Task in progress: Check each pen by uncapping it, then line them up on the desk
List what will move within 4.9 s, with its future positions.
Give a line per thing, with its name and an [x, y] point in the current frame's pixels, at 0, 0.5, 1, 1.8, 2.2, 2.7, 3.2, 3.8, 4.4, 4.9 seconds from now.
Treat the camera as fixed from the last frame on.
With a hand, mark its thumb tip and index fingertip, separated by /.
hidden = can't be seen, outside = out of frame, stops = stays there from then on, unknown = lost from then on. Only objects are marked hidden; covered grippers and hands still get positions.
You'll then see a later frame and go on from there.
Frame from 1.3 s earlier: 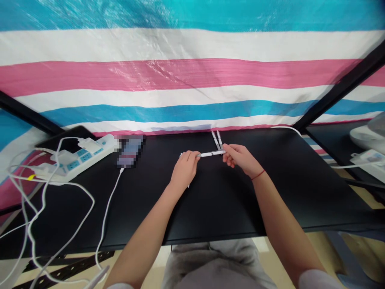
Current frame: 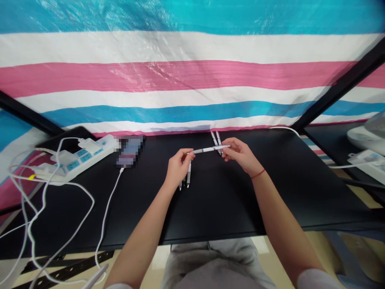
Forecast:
white pen with grey grip: [209, 149] [209, 150] [209, 150] [213, 144] [218, 140] [216, 143] [212, 148] [209, 149] stops
right hand: [223, 148]/[223, 145] [224, 146]/[223, 150] [224, 146]/[223, 152] [231, 141]/[231, 141] [236, 139]/[237, 136] [235, 140]/[235, 139] [228, 144]/[228, 143] [226, 148]/[224, 144] [228, 143]/[228, 150] [229, 144]/[228, 143]

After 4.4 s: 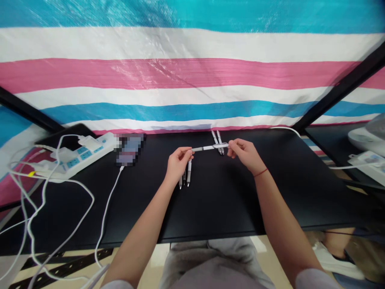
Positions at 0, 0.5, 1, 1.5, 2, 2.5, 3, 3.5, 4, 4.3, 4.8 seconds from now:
white pen with grey grip: [209, 148] [209, 146] [209, 148] [210, 148] [211, 148] [213, 149] [217, 156] [214, 163] stops
left hand: [192, 151]/[192, 149] [192, 150]/[191, 148] [191, 150]/[190, 148] [193, 151]/[192, 150] [196, 153]/[197, 150] [198, 156]/[200, 153] [213, 165]/[214, 159] [216, 169]/[216, 169] stops
right hand: [229, 142]/[229, 149] [231, 143]/[229, 143] [226, 153]/[223, 146] [224, 150]/[222, 146] [226, 145]/[224, 145] [229, 138]/[227, 145] [221, 150]/[223, 134] [215, 152]/[215, 143] stops

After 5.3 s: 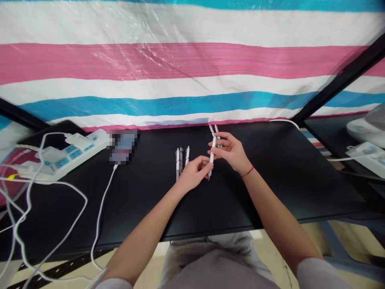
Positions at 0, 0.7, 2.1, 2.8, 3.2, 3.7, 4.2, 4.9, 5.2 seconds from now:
white pen with grey grip: [212, 157] [212, 158] [210, 157] [220, 133] [219, 137] [221, 134] stops
white pen with grey grip: [187, 157] [187, 157] [187, 157] [187, 157] [187, 157] [188, 164] [201, 157] [207, 151] [206, 149]
left hand: [213, 164]/[213, 164] [213, 165]/[212, 164] [214, 165]/[213, 164] [197, 152]/[196, 148] [192, 153]/[194, 150] [192, 163]/[186, 161] [201, 161]/[201, 158] [201, 157]/[197, 165] [200, 158]/[198, 152]
right hand: [213, 150]/[215, 136] [213, 150]/[214, 136] [213, 149]/[215, 134] [222, 143]/[224, 148] [223, 144]/[224, 147] [226, 142]/[225, 142] [210, 150]/[210, 151] [217, 148]/[215, 146] [219, 143]/[218, 142]

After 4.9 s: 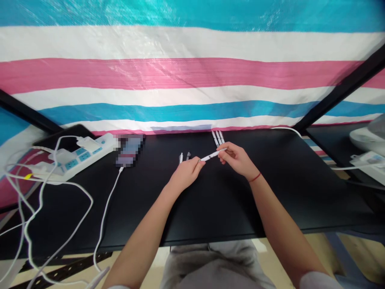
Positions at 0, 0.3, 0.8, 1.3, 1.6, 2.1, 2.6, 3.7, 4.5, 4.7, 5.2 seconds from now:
white pen with grey grip: [210, 157] [210, 154] [212, 152] [213, 149] [214, 150] [213, 148] [213, 148] [217, 141] [217, 143] [217, 143] [213, 147]
left hand: [204, 162]/[200, 170] [203, 163]/[201, 158] [198, 157]/[198, 152] [194, 153]/[195, 149] [195, 154]/[196, 150] [193, 152]/[194, 149] [193, 152]/[194, 150] [189, 149]/[189, 146] [189, 151]/[189, 147] [190, 151]/[190, 147] [195, 153]/[194, 151]
right hand: [219, 154]/[217, 151] [222, 149]/[220, 148] [226, 144]/[224, 150] [227, 143]/[226, 151] [228, 143]/[226, 151] [226, 147]/[224, 145] [228, 144]/[223, 145] [242, 137]/[242, 134] [237, 139]/[237, 137] [238, 139]/[238, 137] [227, 146]/[227, 142]

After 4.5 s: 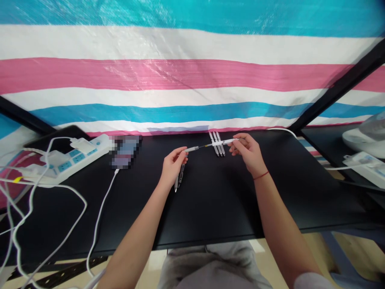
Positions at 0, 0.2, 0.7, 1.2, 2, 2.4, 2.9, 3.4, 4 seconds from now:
white pen with grey grip: [213, 144] [213, 145] [210, 148] [207, 151] [207, 149] [207, 149] [207, 150] [207, 153] [211, 161]
right hand: [234, 140]/[234, 138] [235, 140]/[235, 138] [223, 147]/[223, 143] [223, 146]/[224, 152] [226, 144]/[226, 150] [227, 144]/[225, 150] [221, 152]/[221, 145] [222, 149]/[222, 153] [215, 153]/[217, 140]

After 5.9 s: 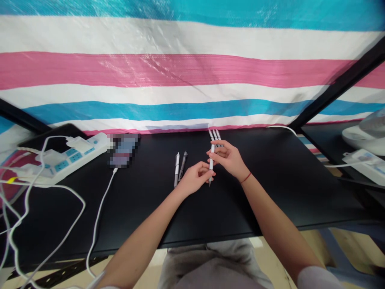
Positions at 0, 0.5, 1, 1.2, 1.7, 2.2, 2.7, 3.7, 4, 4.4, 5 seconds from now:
white pen with grey grip: [211, 164] [212, 164] [212, 163] [213, 163] [203, 152] [223, 138] [226, 141] [225, 141] stops
dark grey pen: [183, 165] [183, 165] [183, 165] [183, 165] [183, 165] [183, 165] [183, 165] [183, 165] [186, 162] [206, 160] [208, 155]
left hand: [215, 172]/[213, 169] [215, 171]/[212, 170] [216, 171]/[213, 170] [215, 171]/[212, 170] [208, 163]/[205, 162] [197, 155]/[196, 153] [195, 157]/[197, 157] [184, 155]/[182, 162] [187, 164]/[184, 163] [203, 165]/[204, 159] [201, 162]/[201, 167]
right hand: [211, 155]/[211, 144] [212, 155]/[211, 142] [211, 154]/[211, 141] [212, 154]/[211, 142] [210, 155]/[211, 140] [224, 145]/[226, 152] [227, 146]/[229, 153] [228, 147]/[228, 148] [226, 147]/[225, 150] [209, 152]/[210, 159] [219, 148]/[216, 149]

